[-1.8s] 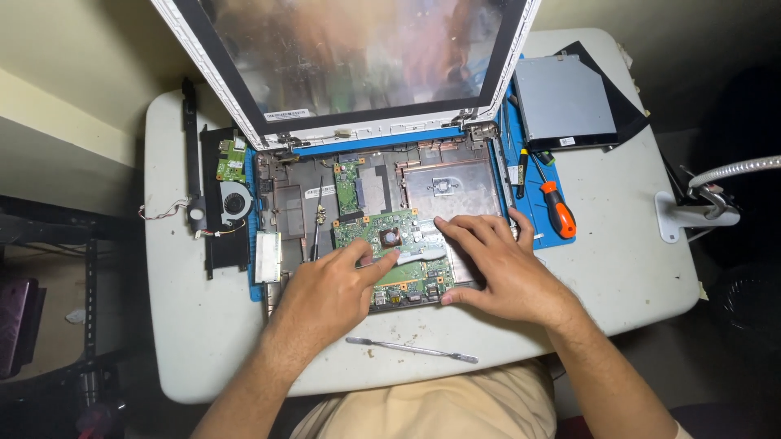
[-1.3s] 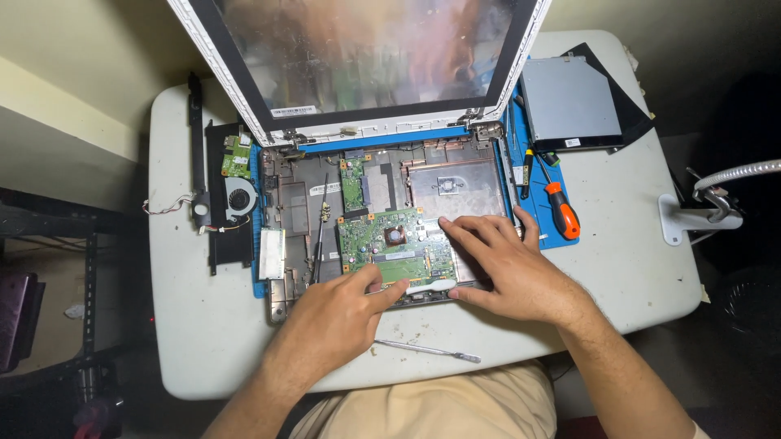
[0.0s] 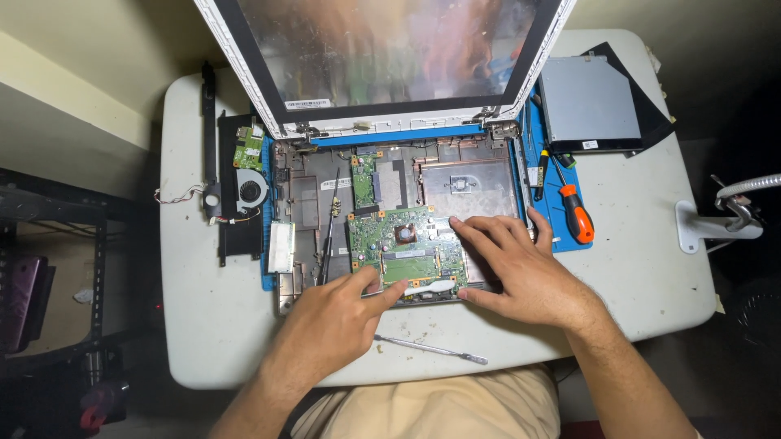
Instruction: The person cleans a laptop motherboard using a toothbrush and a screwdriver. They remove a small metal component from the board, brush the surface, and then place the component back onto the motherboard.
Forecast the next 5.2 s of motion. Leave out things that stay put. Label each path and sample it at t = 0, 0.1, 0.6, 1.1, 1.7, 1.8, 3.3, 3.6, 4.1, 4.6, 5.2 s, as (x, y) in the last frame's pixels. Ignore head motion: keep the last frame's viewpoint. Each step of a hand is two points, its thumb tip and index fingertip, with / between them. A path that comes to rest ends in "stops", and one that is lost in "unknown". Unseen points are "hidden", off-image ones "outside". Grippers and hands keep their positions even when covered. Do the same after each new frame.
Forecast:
white and gray toothbrush: (410, 291) (390, 298) (358, 299) (391, 289) (369, 269) (365, 269) (387, 284) (331, 290) (328, 254) (321, 217) (320, 202)
left hand: (368, 307)/(404, 286) (354, 309)/(384, 296) (315, 312)/(351, 298) (350, 312)/(382, 283) (324, 282)/(366, 263) (313, 282)/(359, 266) (349, 301)/(381, 277) (293, 305)/(324, 285) (296, 270)/(318, 254) (302, 239)/(316, 225) (300, 228)/(315, 209)

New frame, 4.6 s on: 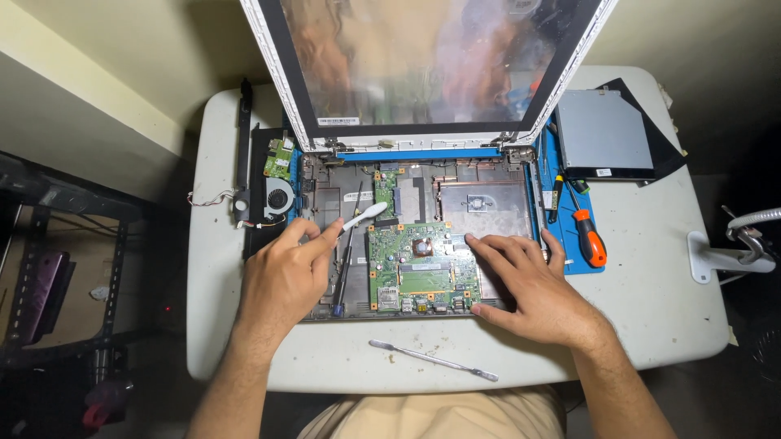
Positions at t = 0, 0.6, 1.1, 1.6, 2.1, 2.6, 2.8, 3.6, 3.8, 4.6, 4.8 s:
white and gray toothbrush: (348, 226) (347, 212) (372, 177) (365, 189) (361, 215) (363, 226) (361, 216) (364, 227) (354, 231) (354, 233) (363, 227)
left hand: (328, 245)/(342, 233) (326, 235)/(342, 218) (353, 201)/(366, 183) (344, 215)/(357, 194) (353, 241)/(352, 214) (349, 250)/(353, 228) (353, 237)/(353, 217) (354, 255)/(354, 235) (345, 259)/(344, 235) (347, 259)/(348, 235) (353, 251)/(353, 230)

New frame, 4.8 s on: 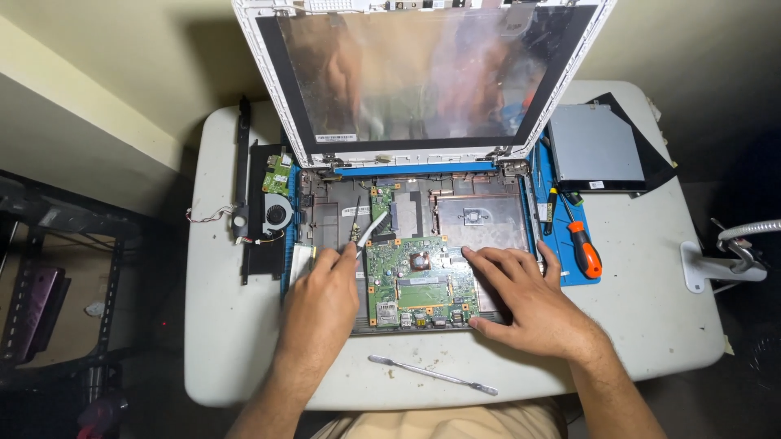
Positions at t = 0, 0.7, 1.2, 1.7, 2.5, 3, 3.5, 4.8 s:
white and gray toothbrush: (361, 243) (357, 239) (349, 213) (297, 247) (318, 274) (390, 279) (352, 255) (334, 252)
small metal heatsink plate: (476, 217) (476, 217) (476, 217) (476, 217) (465, 233) (433, 276) (436, 264) (435, 262)
left hand: (351, 268)/(351, 247) (336, 262)/(348, 238) (328, 241)/(342, 215) (294, 260)/(290, 243) (339, 282)/(318, 260) (415, 285)/(405, 279) (398, 267)/(399, 270) (382, 272)/(388, 267)
right hand: (472, 322)/(466, 252) (472, 322)/(464, 253) (471, 323)/(464, 252) (488, 258)/(497, 216) (483, 237)/(487, 222) (452, 287)/(452, 282) (467, 273)/(481, 241) (442, 271)/(472, 254)

